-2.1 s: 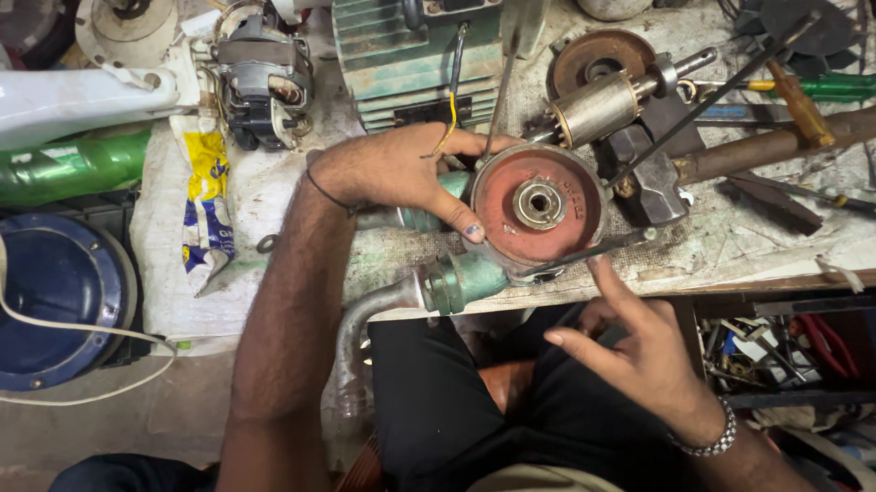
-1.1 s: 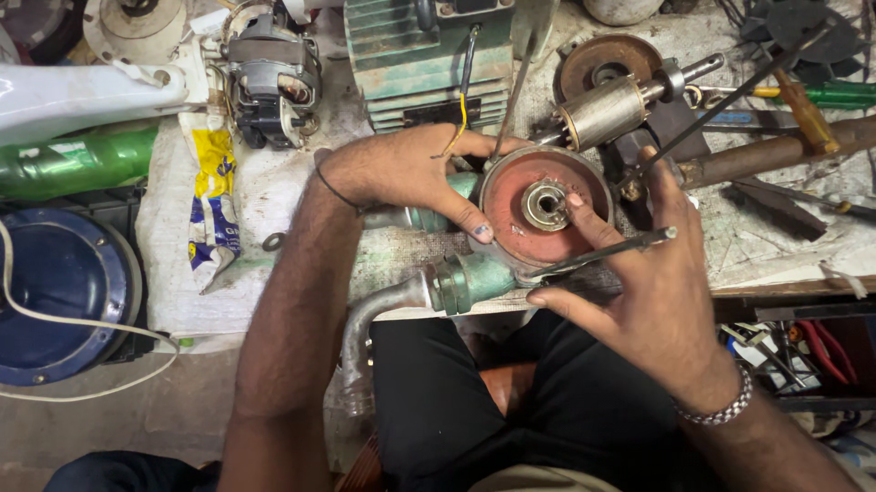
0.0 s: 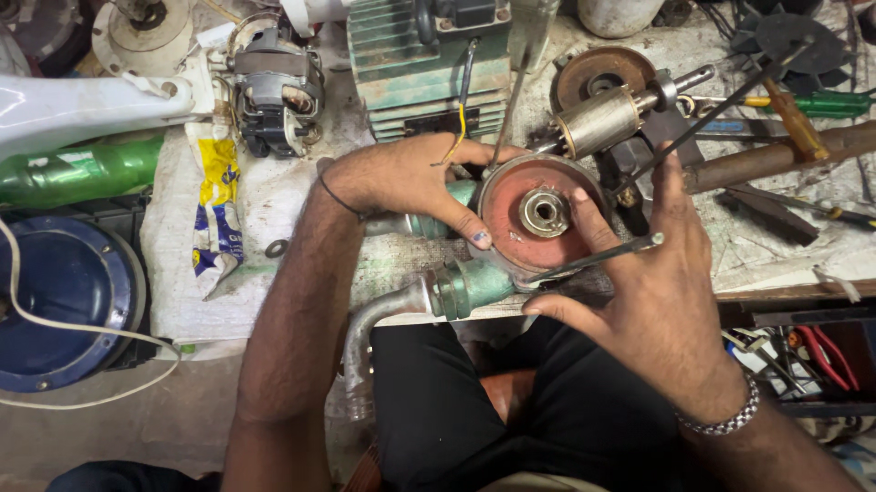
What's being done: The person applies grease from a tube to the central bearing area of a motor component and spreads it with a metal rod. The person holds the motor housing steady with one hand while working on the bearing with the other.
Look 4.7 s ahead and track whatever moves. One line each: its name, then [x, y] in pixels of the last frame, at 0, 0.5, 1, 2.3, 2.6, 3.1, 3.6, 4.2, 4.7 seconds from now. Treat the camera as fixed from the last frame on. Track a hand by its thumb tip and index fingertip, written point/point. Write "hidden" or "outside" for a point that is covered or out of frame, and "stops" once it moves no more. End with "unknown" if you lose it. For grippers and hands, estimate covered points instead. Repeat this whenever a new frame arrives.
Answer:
left hand: [480, 247]/[527, 165] [480, 249]/[528, 166] [477, 247]/[525, 166] [472, 247]/[513, 175] [473, 245]/[512, 174] [475, 247]/[518, 175] [476, 247]/[513, 182] [475, 246]/[515, 168] [478, 244]/[521, 167]
right hand: [534, 324]/[573, 196] [530, 320]/[578, 204] [516, 311]/[563, 195] [526, 312]/[572, 195] [521, 315]/[563, 208] [508, 310]/[528, 227] [523, 307]/[545, 218] [536, 315]/[556, 205] [519, 308]/[570, 190]

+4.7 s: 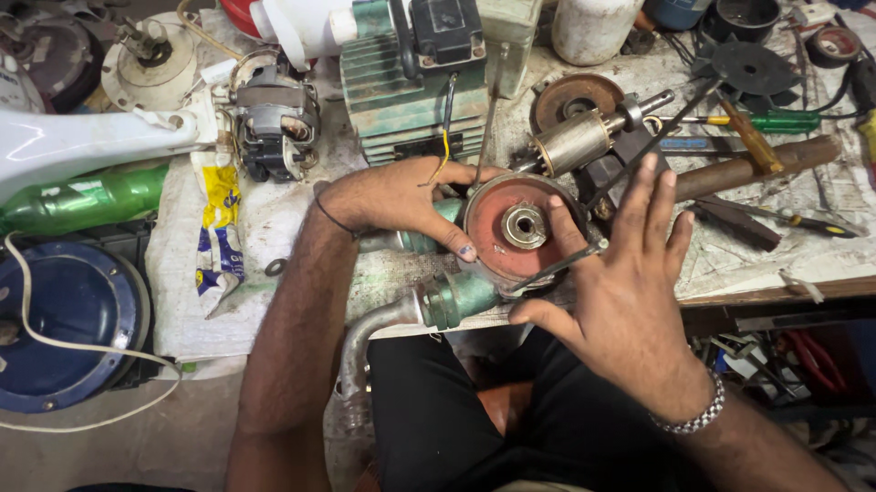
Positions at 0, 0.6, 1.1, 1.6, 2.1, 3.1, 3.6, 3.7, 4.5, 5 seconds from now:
right hand: [510, 319]/[553, 205] [504, 316]/[557, 195] [473, 297]/[520, 213] [564, 328]/[621, 202] [642, 222]/[706, 97] outside/[676, 121] outside/[689, 85] [837, 148]/[722, 75] [654, 216]/[673, 92] [689, 209]/[702, 106]

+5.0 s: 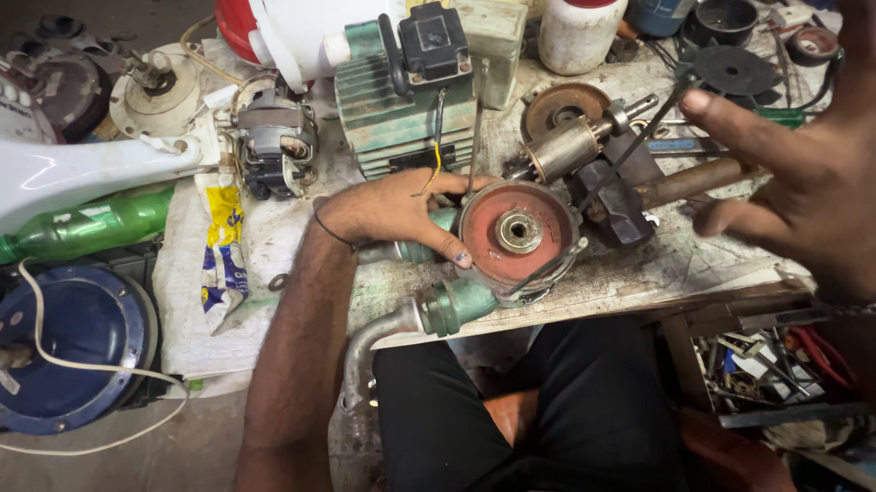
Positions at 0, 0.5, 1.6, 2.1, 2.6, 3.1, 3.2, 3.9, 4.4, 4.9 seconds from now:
right hand: [682, 208]/[687, 108] [649, 212]/[656, 105] [798, 231]/[689, 61] [597, 235]/[687, 85] [736, 419]/[584, 226] [758, 439]/[569, 254] [758, 435]/[580, 267] [566, 463]/[594, 252] [549, 369]/[558, 234] [574, 318]/[526, 235]

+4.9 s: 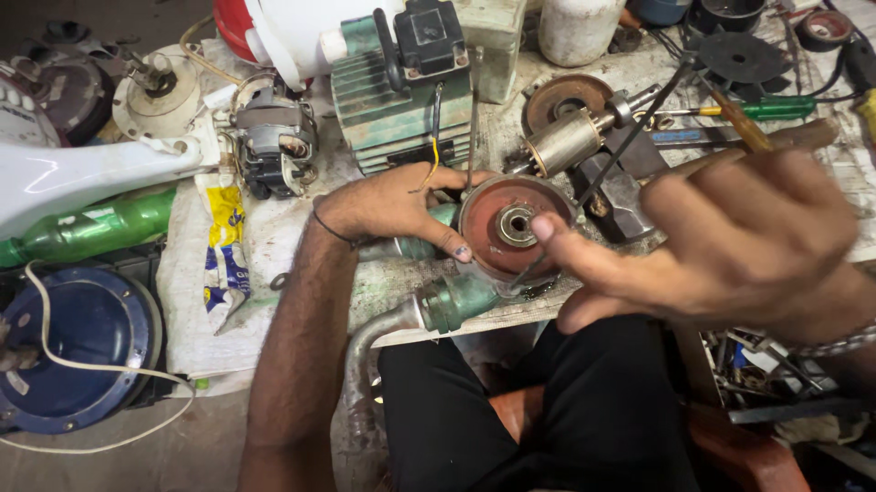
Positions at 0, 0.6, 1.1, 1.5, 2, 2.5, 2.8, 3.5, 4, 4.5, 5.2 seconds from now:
right hand: [576, 314]/[526, 231] [586, 326]/[519, 300] [584, 330]/[465, 290] [649, 329]/[516, 261] [667, 283]/[578, 222] [616, 291]/[553, 267] [604, 313]/[559, 258] [687, 399]/[540, 245] [691, 419]/[566, 227] [705, 477]/[582, 267] [601, 394]/[570, 221]

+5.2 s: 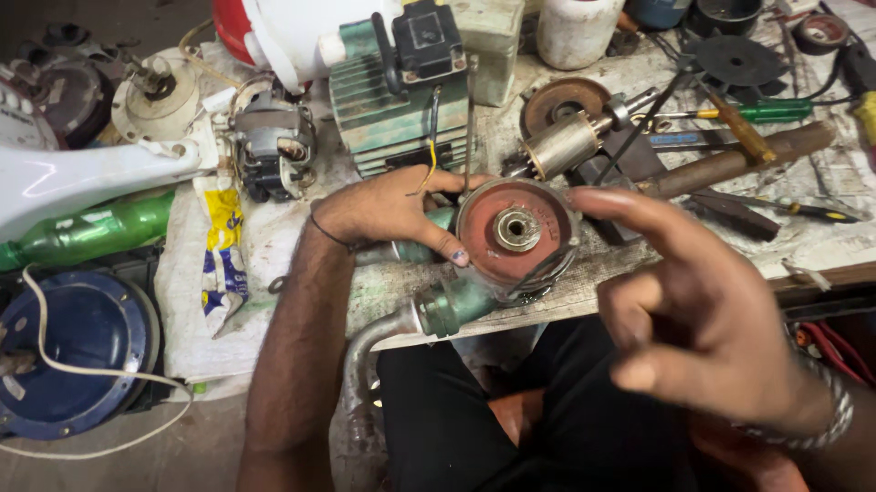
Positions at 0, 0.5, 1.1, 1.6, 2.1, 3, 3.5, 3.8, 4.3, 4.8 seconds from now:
right hand: [600, 398]/[569, 224] [708, 431]/[562, 246] [664, 434]/[565, 207] [625, 457]/[586, 231] [628, 455]/[621, 219] [530, 330]/[551, 213] [550, 365]/[599, 238] [565, 357]/[551, 276] [518, 325]/[554, 216] [504, 328]/[534, 213]

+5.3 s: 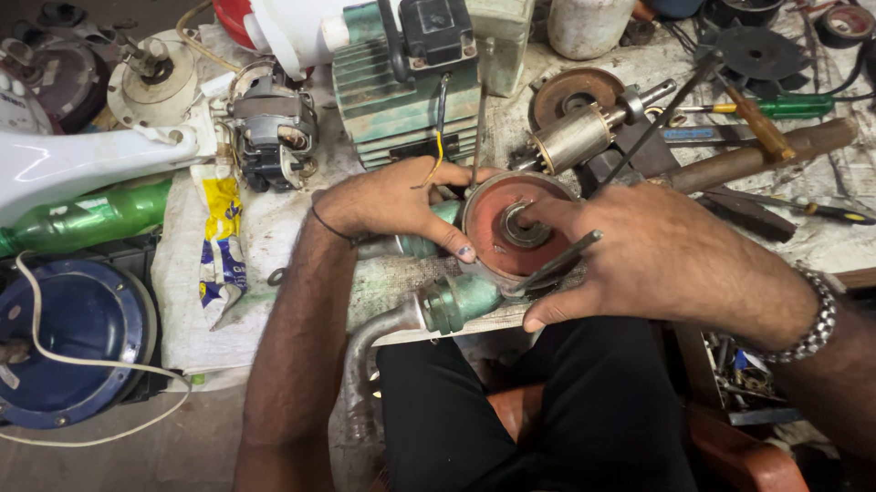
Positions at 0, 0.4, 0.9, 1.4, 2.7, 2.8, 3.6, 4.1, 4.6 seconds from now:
right hand: [536, 337]/[534, 227] [551, 322]/[612, 268] [568, 333]/[550, 231] [579, 348]/[544, 234] [533, 343]/[544, 195] [546, 340]/[560, 206] [537, 354]/[526, 205] [588, 346]/[569, 220] [577, 381]/[566, 275]

